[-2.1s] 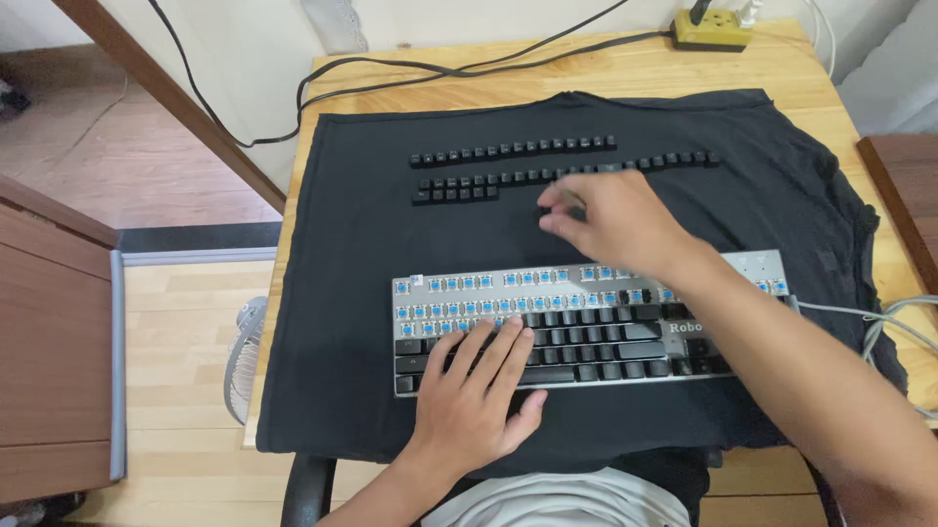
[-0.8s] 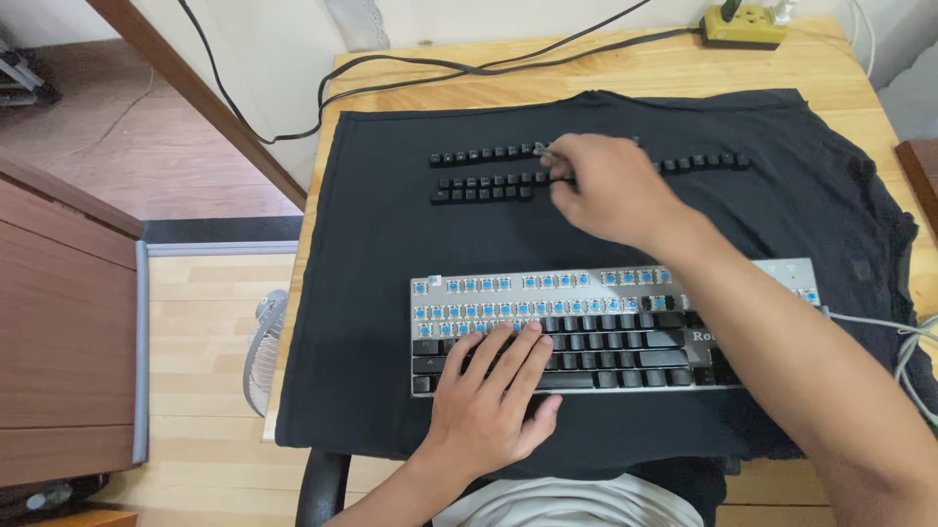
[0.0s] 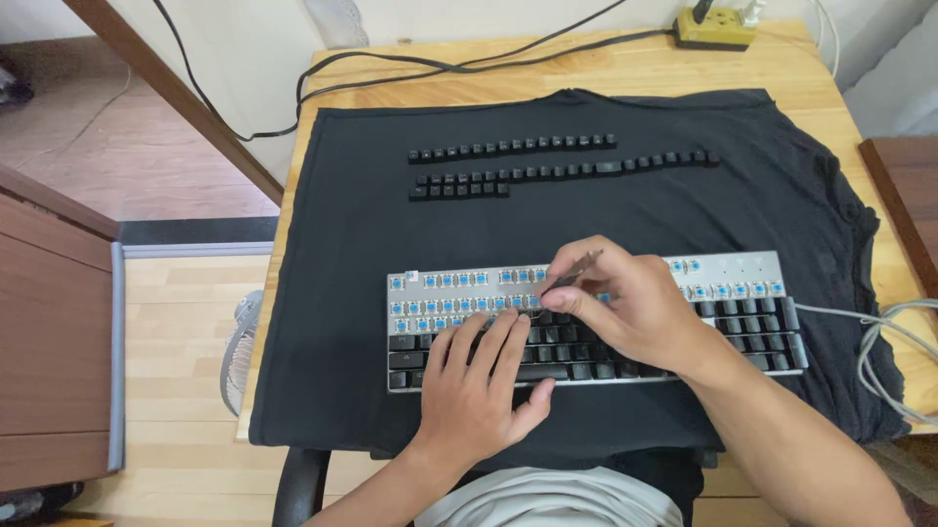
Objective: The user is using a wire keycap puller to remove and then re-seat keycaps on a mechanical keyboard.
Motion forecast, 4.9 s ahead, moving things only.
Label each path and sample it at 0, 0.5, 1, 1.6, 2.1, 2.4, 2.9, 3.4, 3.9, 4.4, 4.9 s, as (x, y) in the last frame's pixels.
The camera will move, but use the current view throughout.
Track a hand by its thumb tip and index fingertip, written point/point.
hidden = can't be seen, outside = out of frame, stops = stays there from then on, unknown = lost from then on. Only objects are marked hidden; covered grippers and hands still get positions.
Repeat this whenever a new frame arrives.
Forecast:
wire keycap puller: (569, 275) (563, 283) (522, 308) (553, 301) (544, 341) (548, 338) (611, 360) (568, 375) (534, 254) (513, 182) (516, 185)
black keycap: (531, 318) (531, 318) hidden hidden (506, 350) (502, 354) (508, 349) (504, 343) (532, 269) hidden hidden
left hand: (549, 373)/(524, 322) (546, 372)/(521, 333) (537, 362)/(508, 325) (538, 361)/(507, 329) (523, 346)/(507, 337) (527, 356)/(504, 343) (507, 347)/(507, 341) (501, 347)/(499, 341) (525, 360)/(519, 329) stops
right hand: (549, 301)/(552, 273) (544, 301)/(549, 284) (523, 323)/(516, 318) (541, 315)/(532, 313) (529, 352)/(519, 338) (521, 352)/(517, 339) (563, 319)/(573, 347) (515, 355)/(506, 333) (539, 285)/(528, 263) (519, 193)/(518, 183) (520, 196)/(519, 185)

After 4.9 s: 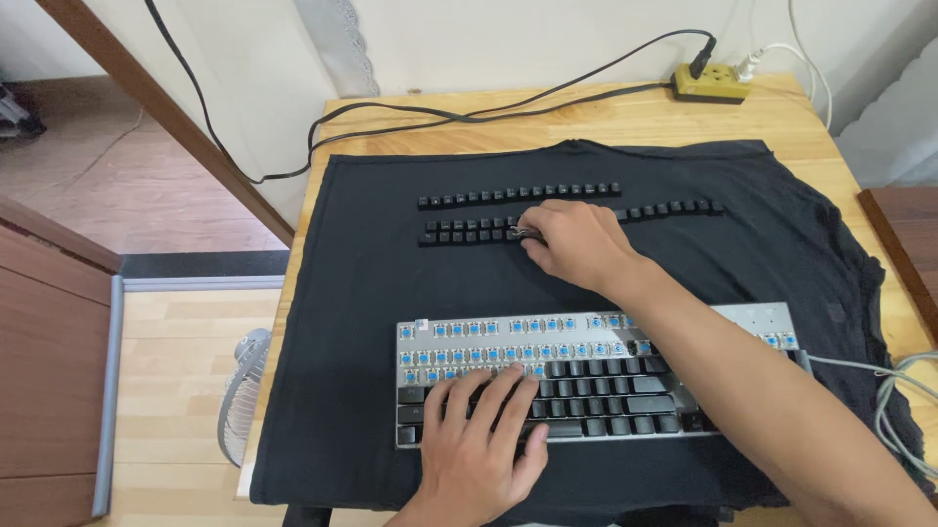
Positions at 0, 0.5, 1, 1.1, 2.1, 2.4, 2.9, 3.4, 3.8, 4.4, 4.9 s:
wire keycap puller: (525, 231) (523, 237) (524, 236) (523, 237) (552, 202) (584, 292) (619, 331) (602, 351) (569, 358) (562, 373) (595, 410)
black keycap: (555, 367) (555, 367) (555, 367) (555, 367) (555, 367) (555, 367) (555, 367) (555, 367) (553, 376) (550, 392) (546, 407)
left hand: (542, 425)/(534, 382) (541, 424)/(535, 383) (540, 426)/(535, 385) (541, 425)/(535, 384) (539, 427)/(538, 384) (580, 437)/(563, 373) (579, 429)/(545, 376) (576, 428)/(545, 375) (576, 428)/(546, 375) (575, 430)/(546, 383) (564, 413)/(542, 383)
right hand: (528, 243)/(527, 232) (522, 243)/(516, 232) (522, 246)/(521, 224) (523, 245)/(523, 228) (569, 235)/(546, 204) (587, 327)/(563, 307) (605, 352)/(601, 342) (591, 366)/(580, 356) (569, 370)/(559, 361) (554, 382)/(551, 371) (567, 421)/(559, 397)

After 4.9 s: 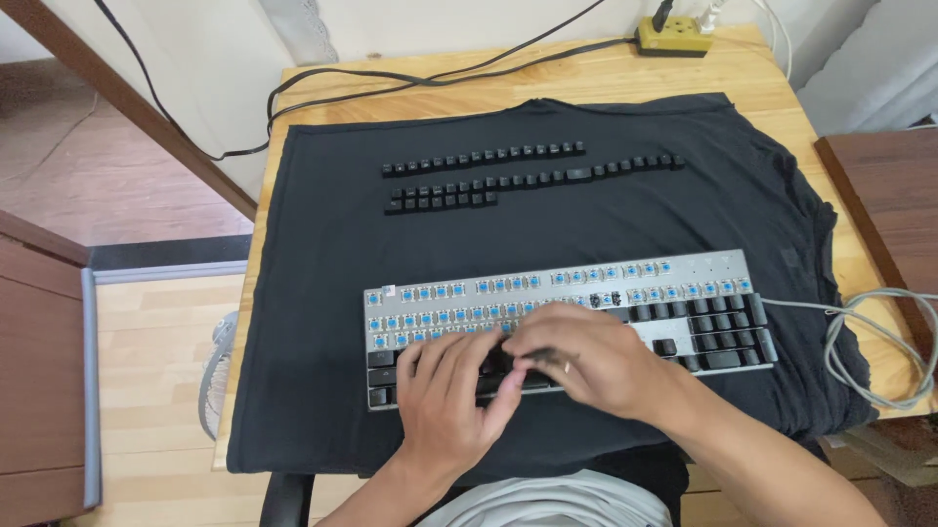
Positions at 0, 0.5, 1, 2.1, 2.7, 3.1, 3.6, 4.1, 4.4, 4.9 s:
wire keycap puller: (545, 357) (541, 356) (555, 414) (533, 173) (498, 193) (497, 197) (547, 244) (598, 285) (588, 289) (541, 322)
black keycap: (501, 359) (497, 365) (499, 360) hidden hidden hidden (502, 195) stops
left hand: (519, 364)/(498, 337) (510, 366)/(499, 356) (504, 365)/(497, 354) (519, 381)/(514, 348) (520, 382)/(514, 349) (518, 382)/(516, 348) (558, 385)/(535, 326) (554, 380)/(522, 324) stops
right hand: (519, 370)/(511, 348) (520, 359)/(509, 356) (529, 362)/(512, 356) (523, 182)/(517, 168) (505, 201)/(504, 195) (502, 209)/(500, 190) (551, 278)/(532, 259) (577, 309)/(591, 308) (567, 310)/(567, 299) (538, 332)/(525, 317)

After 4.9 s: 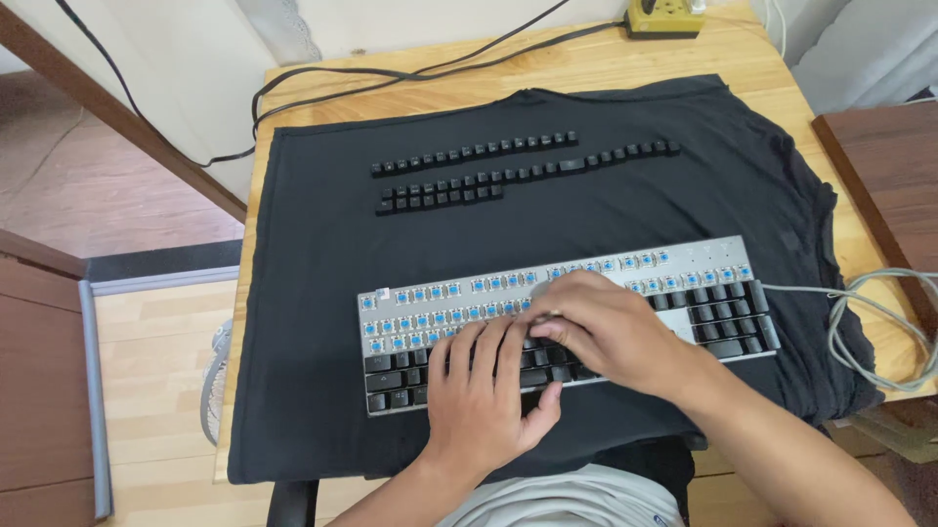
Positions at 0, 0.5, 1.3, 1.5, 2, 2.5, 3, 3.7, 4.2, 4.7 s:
wire keycap puller: (539, 319) (522, 331) (559, 373) (549, 371) (611, 387) (570, 391) (595, 298) (509, 178) (507, 182) (550, 220)
black keycap: hidden hidden (514, 376) (509, 378) (517, 360) (521, 357) (547, 283) hidden hidden (511, 188)
left hand: (554, 378)/(519, 326) (553, 379)/(516, 340) (537, 374)/(519, 355) (537, 374)/(515, 363) (524, 362)/(517, 345) (510, 357)/(512, 344) (537, 372)/(532, 345) (536, 375)/(530, 351) (538, 376)/(531, 350) (583, 378)/(555, 318)
right hand: (537, 330)/(524, 315) (530, 332)/(520, 328) (542, 379)/(526, 363) (538, 382)/(526, 361) (577, 349)/(583, 375) (527, 374)/(520, 348) (549, 299)/(542, 275) (517, 193)/(514, 179) (516, 194)/(514, 187) (577, 240)/(542, 204)

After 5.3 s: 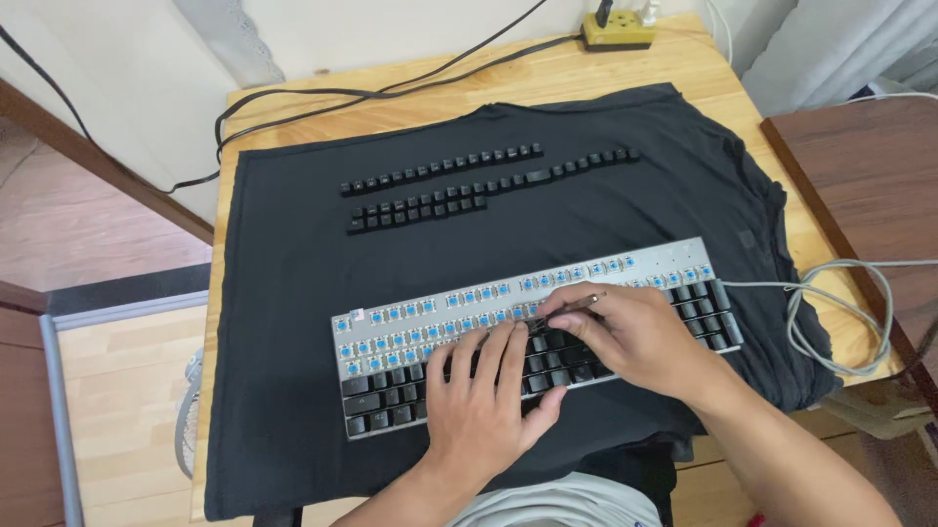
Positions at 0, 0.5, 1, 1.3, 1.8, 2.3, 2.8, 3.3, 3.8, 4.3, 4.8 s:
wire keycap puller: (569, 307) (548, 320) (531, 340) (540, 325) (591, 307) (568, 360) (616, 397) (581, 408) (525, 275) (492, 196) (494, 196)
black keycap: (535, 325) hidden hidden hidden (546, 325) (521, 377) (524, 373) (526, 368) hidden hidden hidden
left hand: (562, 380)/(522, 328) (563, 383)/(518, 332) (561, 381)/(516, 338) (561, 382)/(519, 342) (560, 388)/(519, 340) (543, 378)/(520, 362) (529, 375)/(516, 371) (511, 372)/(511, 388) (535, 382)/(533, 365) stops
right hand: (558, 321)/(547, 312) (542, 330)/(530, 321) (532, 339)/(519, 332) (534, 333)/(529, 324) (575, 318)/(559, 320) (542, 367)/(537, 354) (570, 360)/(572, 378) (531, 392)/(522, 355) (541, 256)/(533, 234) (499, 204)/(503, 206) (498, 207)/(497, 193)

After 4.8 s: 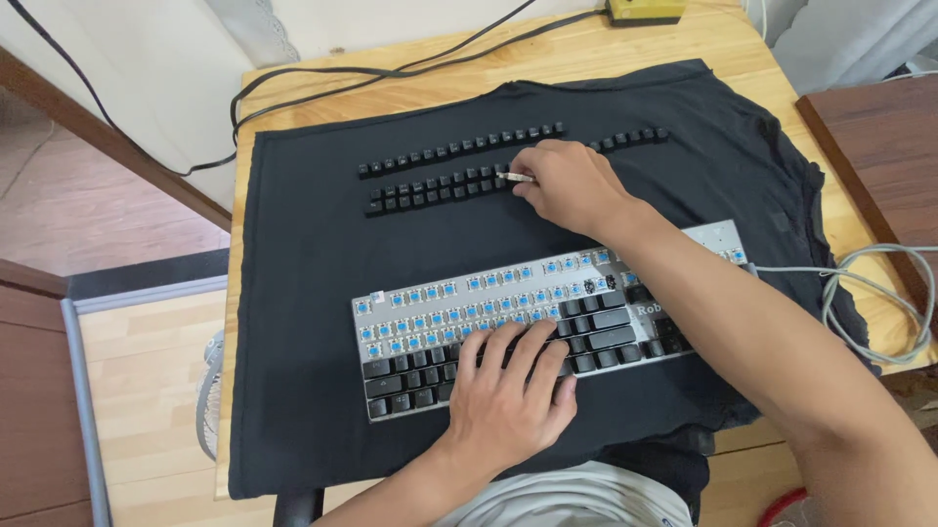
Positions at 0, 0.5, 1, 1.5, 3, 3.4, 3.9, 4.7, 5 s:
wire keycap puller: (516, 177) (594, 224) (646, 247) (623, 268) (618, 318) (624, 342) (620, 331) (614, 377) (615, 345)
black keycap: (570, 307) (570, 307) (570, 307) (570, 307) (570, 339) (564, 354) (568, 343) (562, 345) (575, 307)
left hand: (566, 372)/(561, 347) (607, 381)/(586, 309) (598, 372)/(580, 309) (599, 366)/(563, 319) (594, 365)/(562, 319) (588, 357)/(568, 341) (574, 356)/(564, 339) (556, 350)/(556, 336) (571, 361)/(570, 334)
right hand: (519, 188)/(519, 174) (610, 242)/(583, 212) (628, 277)/(638, 266) (609, 287)/(623, 284) (595, 335)/(587, 328) (603, 355)/(586, 342) (602, 345)/(589, 336) (577, 358)/(568, 333) (590, 323)/(575, 296)

